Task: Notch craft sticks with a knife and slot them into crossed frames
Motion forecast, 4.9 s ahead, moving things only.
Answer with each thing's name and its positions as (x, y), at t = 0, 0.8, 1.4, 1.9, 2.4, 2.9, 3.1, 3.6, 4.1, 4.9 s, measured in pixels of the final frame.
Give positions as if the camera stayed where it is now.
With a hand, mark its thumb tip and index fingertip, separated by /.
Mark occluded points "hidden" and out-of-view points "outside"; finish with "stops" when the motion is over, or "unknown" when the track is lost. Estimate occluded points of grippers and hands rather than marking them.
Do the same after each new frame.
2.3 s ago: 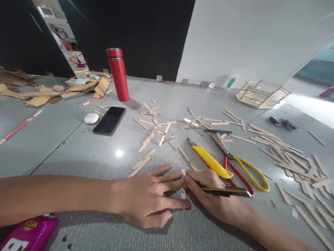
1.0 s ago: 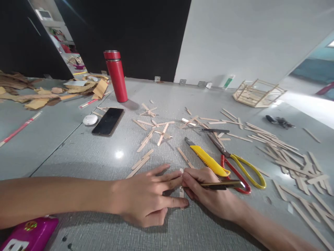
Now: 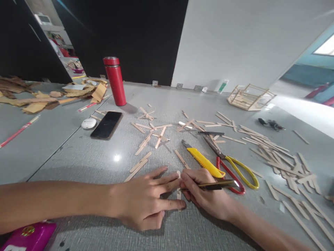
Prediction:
gold utility knife: (213, 185) (214, 191) (213, 187) (212, 189) (210, 190) (206, 187) (210, 186) (208, 186) (208, 185) (205, 184)
left hand: (162, 213)/(186, 206) (165, 214)/(184, 205) (170, 217)/(187, 199) (169, 226)/(188, 197) (169, 226)/(187, 197) (168, 225)/(186, 196) stops
right hand: (179, 173)/(190, 195) (180, 179)/(187, 195) (179, 170)/(187, 189) (180, 169)/(188, 188) (179, 171)/(188, 189) (177, 170)/(186, 189) (180, 167)/(188, 189) (177, 169)/(186, 188) stops

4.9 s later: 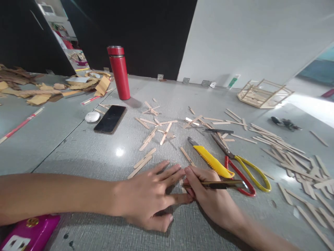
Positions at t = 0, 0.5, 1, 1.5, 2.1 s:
gold utility knife: (216, 185) (218, 186) (218, 185) (218, 186) (227, 181)
notched wooden craft stick: (183, 186) (183, 186) (183, 186) (183, 187) (176, 201)
left hand: (172, 222)/(194, 197) (173, 222)/(195, 197) (172, 221)/(193, 197) (172, 220)/(193, 195) (171, 196)/(170, 199)
right hand: (184, 167)/(192, 188) (185, 166)/(194, 189) (186, 166)/(195, 189) (184, 168)/(193, 187) (194, 160)/(198, 183)

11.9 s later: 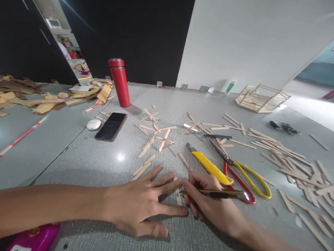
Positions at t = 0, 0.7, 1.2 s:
gold utility knife: (215, 194) (218, 203) (216, 199)
left hand: (170, 243)/(191, 213) (168, 231)/(187, 214) (166, 226)/(188, 213)

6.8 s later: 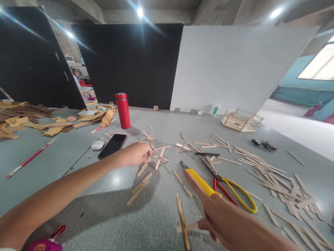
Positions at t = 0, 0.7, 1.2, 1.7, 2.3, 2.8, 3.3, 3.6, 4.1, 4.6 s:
notched wooden craft stick: (197, 198) (215, 160) (218, 173) (223, 197) (213, 170) (209, 164) (204, 156) (201, 150) (214, 162) (211, 160)
crossed craft stick frame: (160, 158) (179, 166) (197, 187) (195, 185) (183, 188) (185, 182) (187, 187) stops
crossed craft stick frame: (183, 147) (183, 147) (183, 147) (183, 147) (183, 147) (183, 147) (179, 152) (173, 161) (174, 183) (179, 174)
left hand: (151, 160)/(153, 154) (174, 165)/(173, 170) (187, 201)/(181, 177) (185, 184)/(184, 193) (155, 145)/(154, 148) (165, 161)/(168, 153) (164, 151)/(166, 141) (175, 176)/(179, 145) (183, 193)/(182, 168) (187, 194)/(168, 147)

